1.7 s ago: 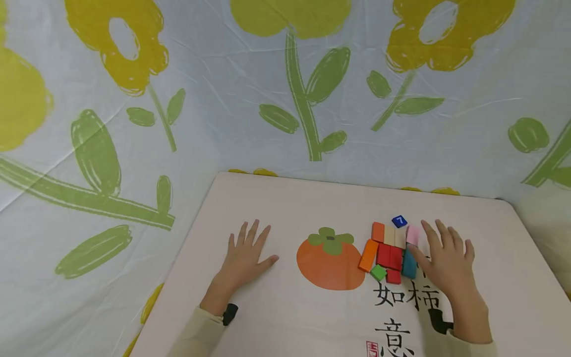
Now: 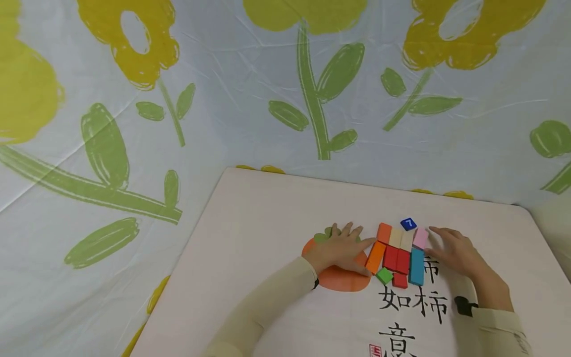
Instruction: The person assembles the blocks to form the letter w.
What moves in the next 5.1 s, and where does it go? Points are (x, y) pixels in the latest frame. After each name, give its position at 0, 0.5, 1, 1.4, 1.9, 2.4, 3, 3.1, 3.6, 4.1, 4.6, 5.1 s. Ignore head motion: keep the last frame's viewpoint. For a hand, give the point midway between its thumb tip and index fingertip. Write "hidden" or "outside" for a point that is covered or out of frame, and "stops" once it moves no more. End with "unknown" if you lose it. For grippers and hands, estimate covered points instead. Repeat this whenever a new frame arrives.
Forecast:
pink block: (421, 238) (420, 238) (420, 237) (421, 236) (423, 235) (401, 221) (340, 208) (324, 206) (275, 209) (266, 212) stops
long orange block: (376, 258) (376, 258) (376, 258) (376, 257) (372, 257) (339, 245) (290, 245) (283, 245) (271, 249) (271, 248) (272, 239) (272, 238)
left hand: (377, 258) (378, 259) (379, 259) (379, 259) (376, 258) (343, 248) (292, 246) (286, 248) (272, 250) (273, 249) (274, 241) (273, 240)
right hand: (430, 240) (427, 241) (426, 241) (425, 240) (429, 239) (407, 224) (345, 209) (331, 208) (279, 210) (269, 213) (278, 209) (282, 219)

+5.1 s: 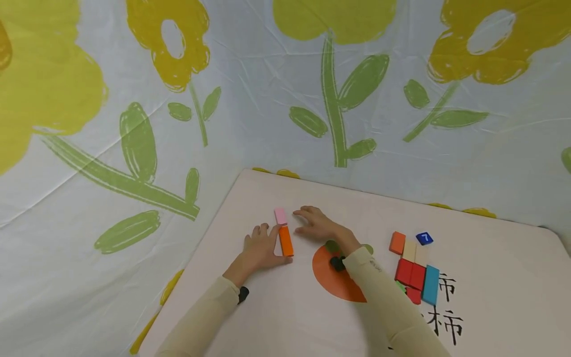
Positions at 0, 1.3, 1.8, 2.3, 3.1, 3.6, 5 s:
right hand: (296, 223) (294, 228) (293, 229) (306, 224) (386, 238) (428, 233) (429, 239)

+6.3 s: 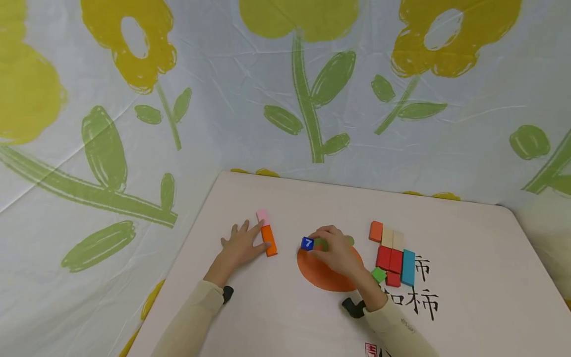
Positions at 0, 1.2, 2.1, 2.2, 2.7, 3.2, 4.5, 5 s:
blue number 7 block: (307, 243) (282, 258) stops
right hand: (310, 248) (284, 263) (284, 264) (285, 264) (299, 257) (333, 250) (381, 231) (381, 233)

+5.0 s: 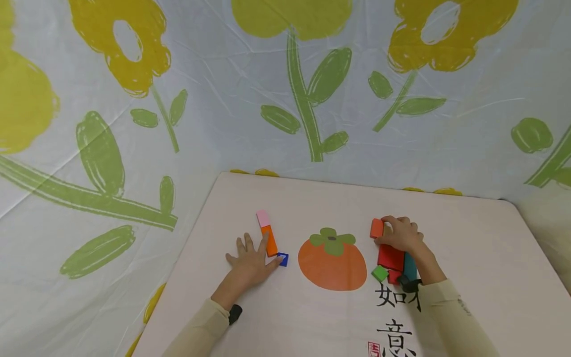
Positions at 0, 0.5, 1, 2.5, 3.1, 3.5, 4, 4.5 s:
short coral-orange block: (377, 228) (372, 226) (346, 226) (298, 248) stops
right hand: (382, 231) (378, 228) (350, 230) (301, 254) (302, 254) (302, 255) (302, 253) (321, 243)

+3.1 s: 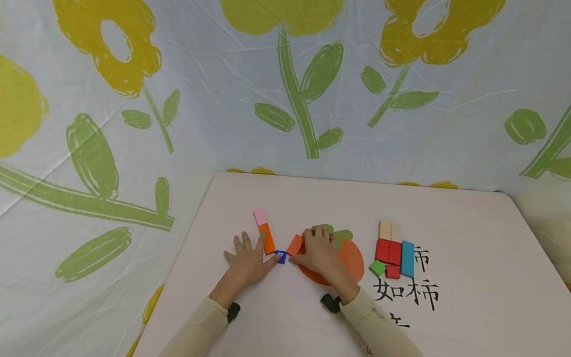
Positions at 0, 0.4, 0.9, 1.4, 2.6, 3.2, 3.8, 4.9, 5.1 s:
pale wooden block: (396, 232) (396, 232) (396, 232) (396, 232) (396, 232) (396, 232) (396, 227) (399, 221) (394, 217)
left hand: (272, 245) (272, 245) (272, 244) (283, 247) (288, 251) (289, 251) unknown
right hand: (299, 251) (299, 252) (299, 251) (317, 240) (393, 231) (404, 232) (402, 229) (405, 223) (400, 221)

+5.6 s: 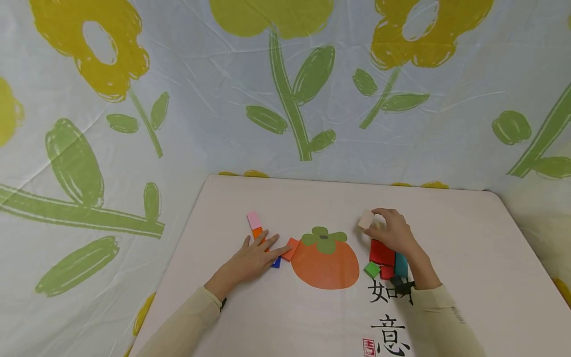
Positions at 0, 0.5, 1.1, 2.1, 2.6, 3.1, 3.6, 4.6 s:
pale wooden block: (365, 219) (335, 217) (306, 223) (300, 231) stops
right hand: (371, 222) (341, 220) (310, 226) (303, 232) (304, 231) (304, 231) (304, 231) (309, 228)

